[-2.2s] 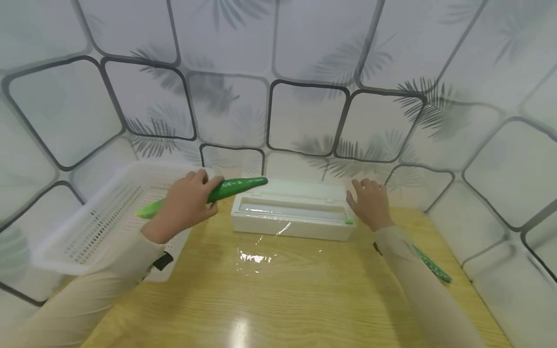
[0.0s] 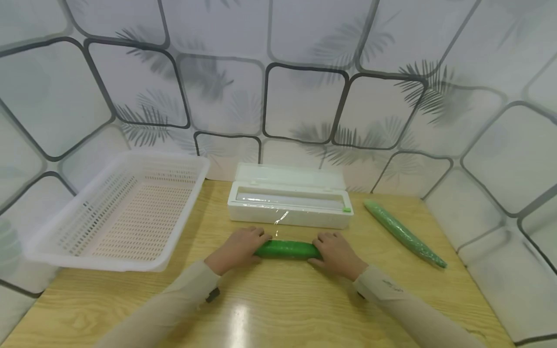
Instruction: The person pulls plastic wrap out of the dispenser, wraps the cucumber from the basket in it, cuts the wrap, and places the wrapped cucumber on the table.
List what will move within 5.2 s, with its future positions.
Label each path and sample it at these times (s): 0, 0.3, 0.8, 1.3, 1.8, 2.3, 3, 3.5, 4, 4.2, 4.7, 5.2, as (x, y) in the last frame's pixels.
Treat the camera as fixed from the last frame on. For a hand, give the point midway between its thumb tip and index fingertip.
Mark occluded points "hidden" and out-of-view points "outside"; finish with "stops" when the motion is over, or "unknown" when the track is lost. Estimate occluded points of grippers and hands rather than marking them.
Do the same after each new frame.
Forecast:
green cucumber: (287, 249) (289, 250) (286, 247) (286, 247) (286, 247) (286, 247) (287, 242) (288, 238) stops
left hand: (267, 249) (273, 250) (238, 261) (238, 259) (239, 258) (244, 257) (248, 241) (248, 234) (249, 234) (250, 231) (271, 237) (271, 233)
right hand: (311, 253) (316, 256) (327, 268) (327, 265) (328, 261) (328, 261) (326, 244) (327, 234) (309, 238) stops

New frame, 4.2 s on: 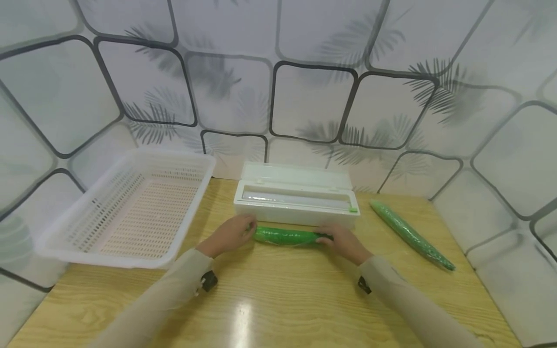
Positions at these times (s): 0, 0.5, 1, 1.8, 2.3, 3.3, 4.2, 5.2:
green cucumber: (292, 237) (294, 237) (294, 237) (295, 236) (296, 234) (293, 230) (296, 228) (296, 224)
clear plastic wrap sheet: (292, 233) (294, 233) (294, 232) (296, 230) (296, 228) (294, 225) (296, 223) (296, 220)
left hand: (255, 230) (276, 236) (277, 233) (290, 233) (281, 227) (275, 224) (280, 223) (273, 218)
right hand: (314, 237) (315, 235) (312, 237) (313, 236) (316, 230) (312, 231) (312, 230) (319, 226)

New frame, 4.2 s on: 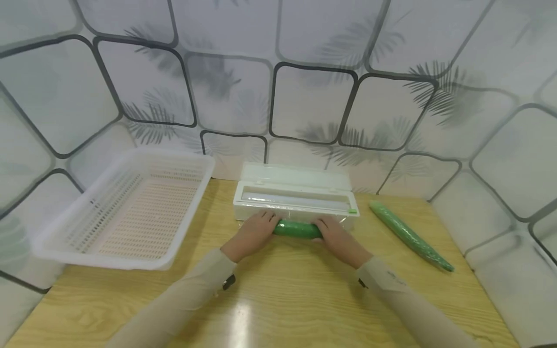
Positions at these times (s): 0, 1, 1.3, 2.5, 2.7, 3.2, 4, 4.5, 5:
left hand: (279, 224) (273, 219) (273, 220) (260, 224) (261, 223) (259, 223) (254, 224) (268, 224) (294, 232)
right hand: (311, 231) (318, 227) (325, 229) (335, 227) (336, 227) (334, 231) (335, 231) (331, 229) (328, 229)

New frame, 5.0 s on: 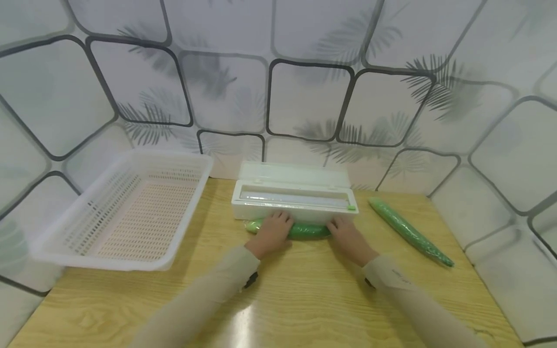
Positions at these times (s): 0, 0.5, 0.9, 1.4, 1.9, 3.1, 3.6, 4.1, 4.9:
small green slide cutter: (352, 208) (352, 208) (352, 208) (352, 208) (350, 209) (322, 206) (321, 206) (317, 205) (262, 200)
left hand: (293, 230) (294, 228) (292, 228) (305, 218) (350, 208) (322, 207) (319, 206) (314, 203) (263, 200)
right hand: (328, 227) (334, 225) (350, 219) (347, 207) (338, 209) (339, 208) (338, 202) (331, 202) (330, 201)

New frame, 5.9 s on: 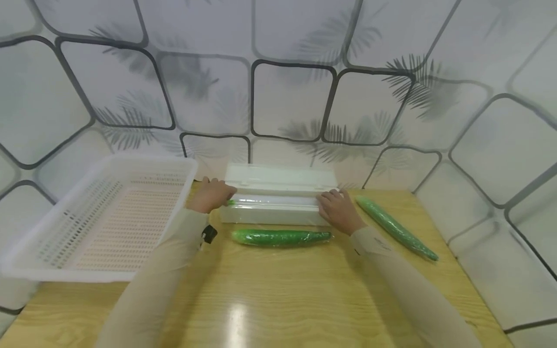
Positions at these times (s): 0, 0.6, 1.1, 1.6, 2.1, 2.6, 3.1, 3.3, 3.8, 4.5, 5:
green cucumber: (281, 237) (281, 237) (281, 239) (281, 239) (285, 254) (279, 262) (282, 264) (283, 264) (282, 262) (281, 257) (279, 251)
clear plastic wrap sheet: (281, 233) (281, 233) (286, 236) (286, 236) (287, 245) (283, 257) (285, 259) (285, 259) (285, 258) (283, 255) (279, 252)
left hand: (227, 206) (220, 202) (280, 239) (279, 236) (277, 247) (276, 256) (279, 267) (277, 267) (273, 264) (268, 253) (254, 245)
right hand: (318, 200) (318, 200) (319, 201) (326, 199) (321, 215) (307, 260) (305, 262) (304, 261) (303, 261) (304, 256) (306, 251)

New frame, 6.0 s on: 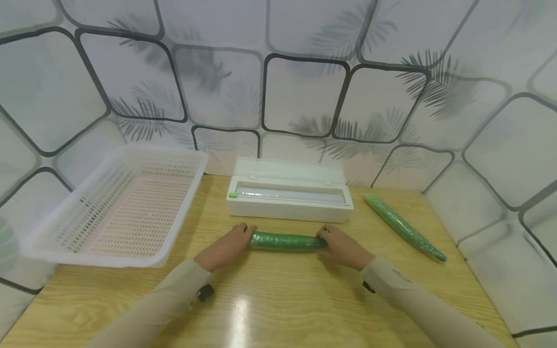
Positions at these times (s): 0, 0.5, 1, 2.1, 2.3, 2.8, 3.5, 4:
right hand: (318, 245) (318, 243) (319, 238) (321, 240) (321, 239) (323, 237) (321, 232) (323, 238)

